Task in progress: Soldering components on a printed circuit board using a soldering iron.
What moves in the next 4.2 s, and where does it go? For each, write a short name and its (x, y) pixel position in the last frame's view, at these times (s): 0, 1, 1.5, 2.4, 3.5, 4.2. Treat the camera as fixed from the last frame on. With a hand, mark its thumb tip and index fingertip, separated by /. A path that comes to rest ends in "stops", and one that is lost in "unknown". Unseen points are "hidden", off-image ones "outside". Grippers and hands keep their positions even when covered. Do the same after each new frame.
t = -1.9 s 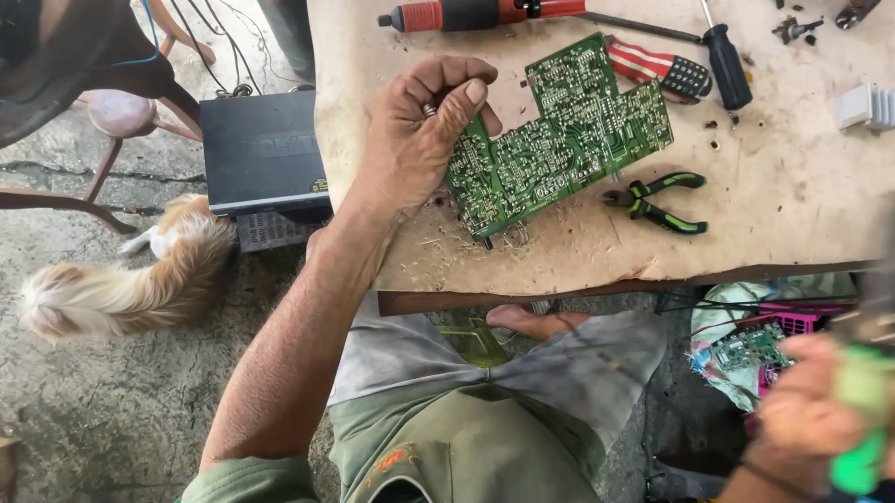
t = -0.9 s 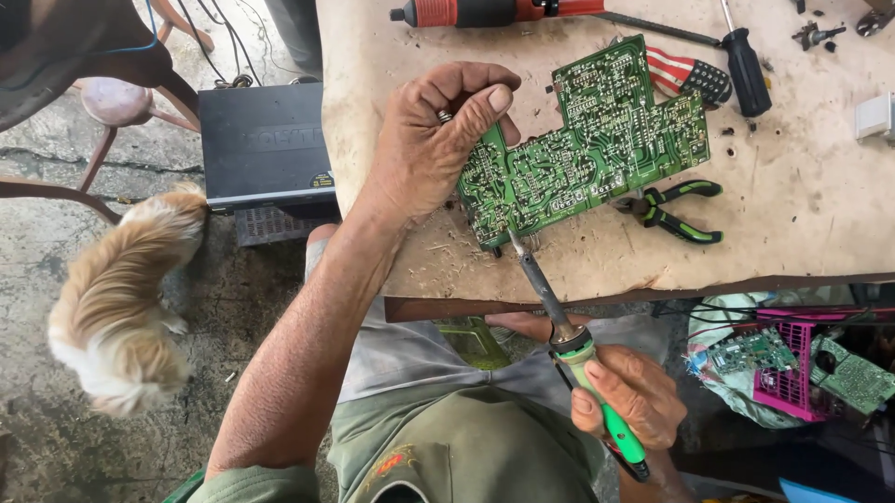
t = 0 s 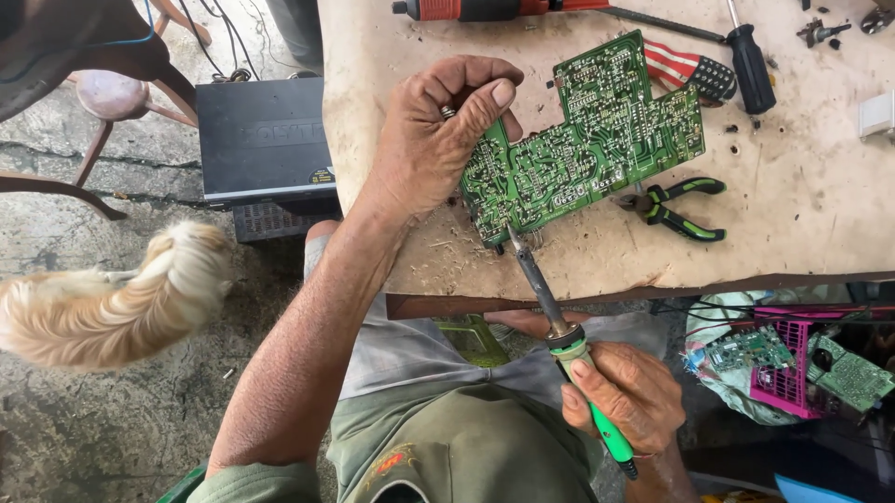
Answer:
green printed circuit board: (585, 149) (582, 150) (581, 149) (571, 147) stops
right hand: (565, 391)/(577, 367) (569, 393)/(581, 367) (570, 390)/(584, 364) (565, 390)/(577, 370) (587, 391)/(595, 358) (580, 389)/(591, 357)

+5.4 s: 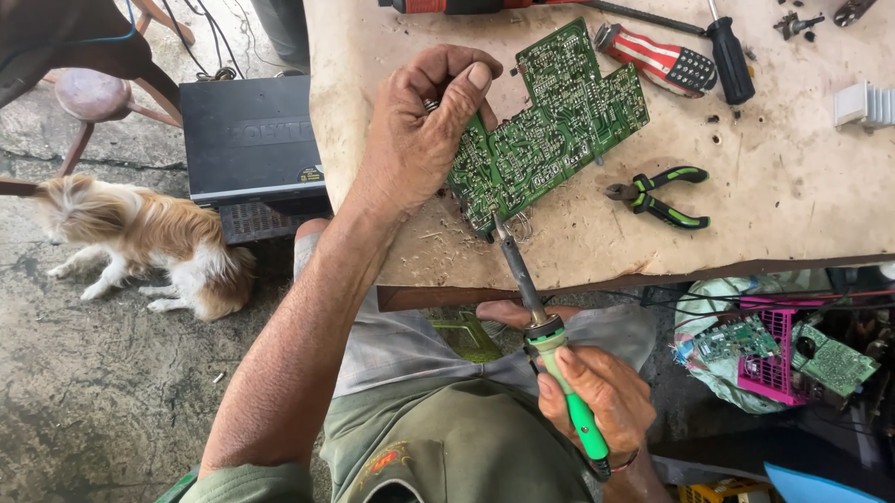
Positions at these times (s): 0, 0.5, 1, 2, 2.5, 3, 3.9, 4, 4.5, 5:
green printed circuit board: (550, 133) (549, 132) (552, 135) (552, 134) (564, 138) (572, 141) stops
green-handled soldering iron: (545, 334) (549, 337) (550, 337) (549, 335) (560, 345) (558, 351) (555, 345) (555, 345) (555, 341) (561, 334)
right hand: (542, 382)/(563, 355) (545, 385)/(572, 358) (543, 385)/(569, 359) (542, 382)/(567, 357) (557, 388)/(581, 366) (558, 393)/(581, 372) (556, 392)/(574, 366) (556, 391)/(574, 366) (558, 388)/(574, 359) (572, 379)/(583, 349)

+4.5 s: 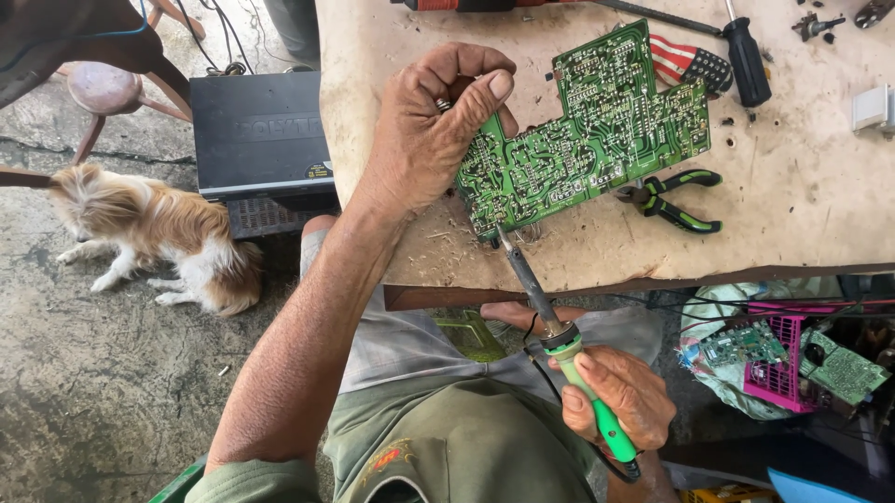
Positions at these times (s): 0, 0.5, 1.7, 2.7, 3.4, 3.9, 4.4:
green printed circuit board: (586, 144) (586, 145) (592, 148) (610, 157) (624, 164) (597, 144) (570, 139)
green-handled soldering iron: (562, 342) (568, 336) (601, 306) (631, 284) (641, 272) (605, 311) (576, 337)
left hand: (507, 81)/(513, 80) (508, 80)/(513, 82) (513, 81)/(514, 83) (518, 95)/(526, 82) (527, 112)/(533, 88) (524, 104)/(528, 80) (512, 89)/(519, 81)
right hand: (565, 390)/(581, 361) (579, 381)/(590, 352) (637, 341)/(632, 314) (683, 308)/(666, 277) (699, 294)/(674, 258) (645, 347)/(637, 315) (592, 391)/(605, 350)

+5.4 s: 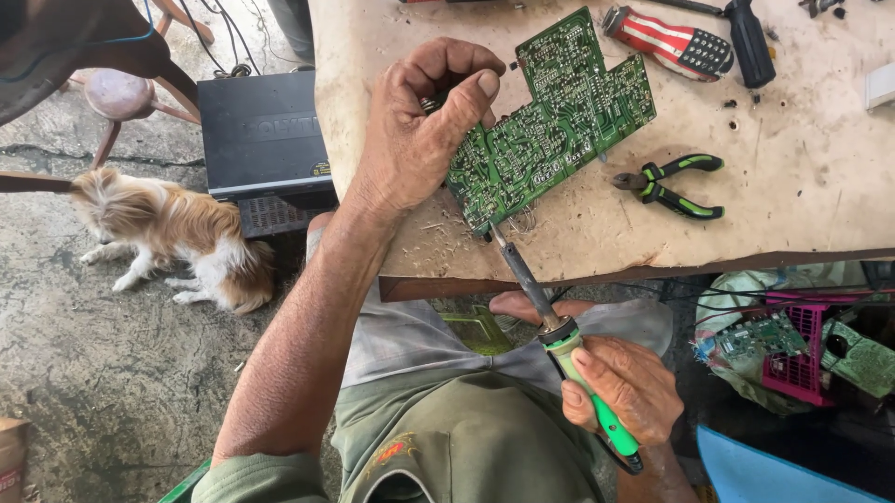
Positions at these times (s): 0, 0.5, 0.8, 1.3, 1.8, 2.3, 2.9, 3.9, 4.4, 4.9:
green printed circuit board: (552, 129) (552, 128) (552, 128) (549, 125) (552, 126) (553, 128) (565, 131) stops
green-handled soldering iron: (561, 337) (551, 336) (550, 334) (547, 333) (554, 333) (560, 338) (568, 328) (588, 309) (576, 323) (572, 323)
right hand: (564, 387)/(582, 357) (551, 385)/(569, 360) (549, 386)/(566, 361) (548, 386)/(566, 361) (562, 382)/(576, 356) (569, 386)/(587, 356) (588, 369)/(588, 347) (621, 345)/(612, 313) (606, 363)/(601, 330) (600, 365)/(596, 333)

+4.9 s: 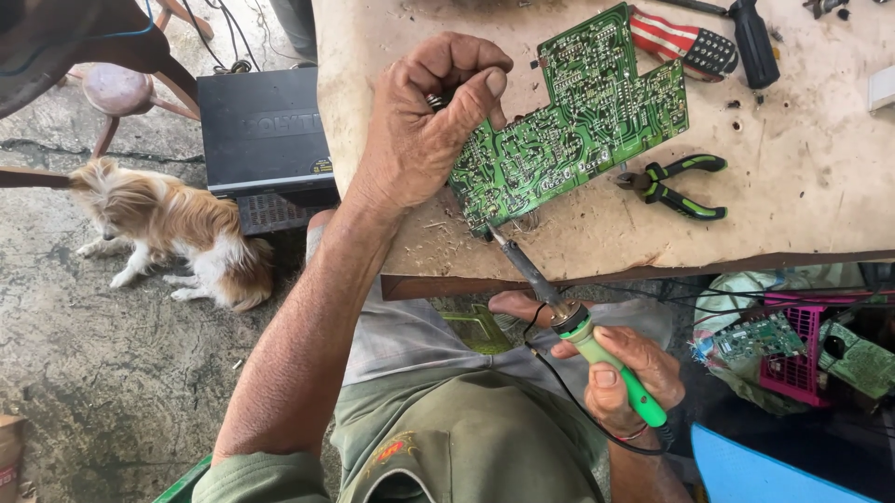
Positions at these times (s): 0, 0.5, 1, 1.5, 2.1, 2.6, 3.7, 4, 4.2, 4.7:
green printed circuit board: (571, 130) (566, 130) (565, 129) (560, 129) (567, 130) (575, 129) (595, 137) (597, 139) (578, 130) (569, 129)
green-handled soldering iron: (572, 323) (558, 325) (555, 327) (553, 339) (555, 326) (567, 319) (602, 287) (602, 290) (580, 314) (563, 326)
right hand: (600, 364)/(596, 332) (580, 371)/(581, 340) (573, 376)/(573, 345) (565, 389)/(578, 357) (574, 384)/(567, 342) (589, 363)/(588, 328) (644, 314)/(627, 286) (643, 320)/(632, 287) (606, 350)/(602, 324) (578, 376)/(586, 339)

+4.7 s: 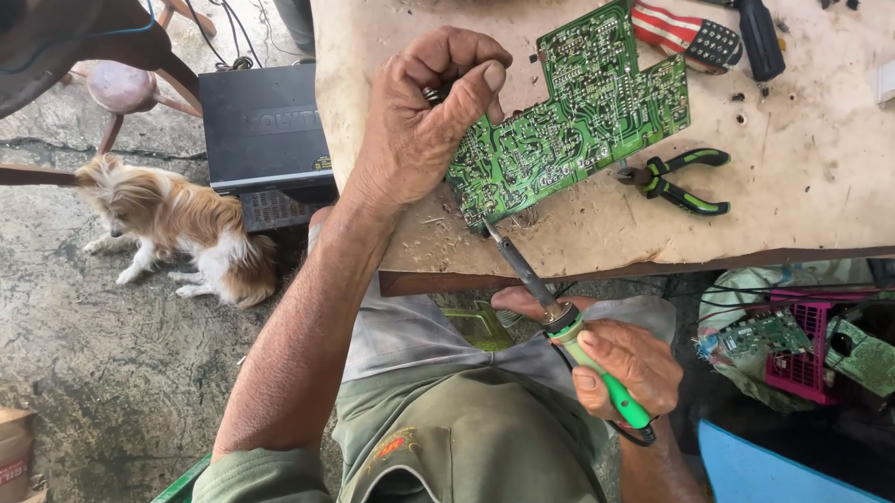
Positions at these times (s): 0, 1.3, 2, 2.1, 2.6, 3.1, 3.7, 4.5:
green-handled soldering iron: (565, 324) (539, 336) (553, 322) (557, 322) (558, 323) (559, 323) (557, 321) (557, 331)
left hand: (497, 69)/(506, 70) (485, 61)/(496, 67) (492, 64)/(501, 63) (489, 63)/(500, 60) (478, 60)/(495, 56) stops
right hand: (580, 374)/(589, 337) (540, 383)/(556, 358) (568, 344)/(571, 320) (573, 340)/(559, 329) (578, 360)/(576, 335) (576, 361)/(576, 340) (576, 364)/(578, 336) (572, 381)/(583, 345)

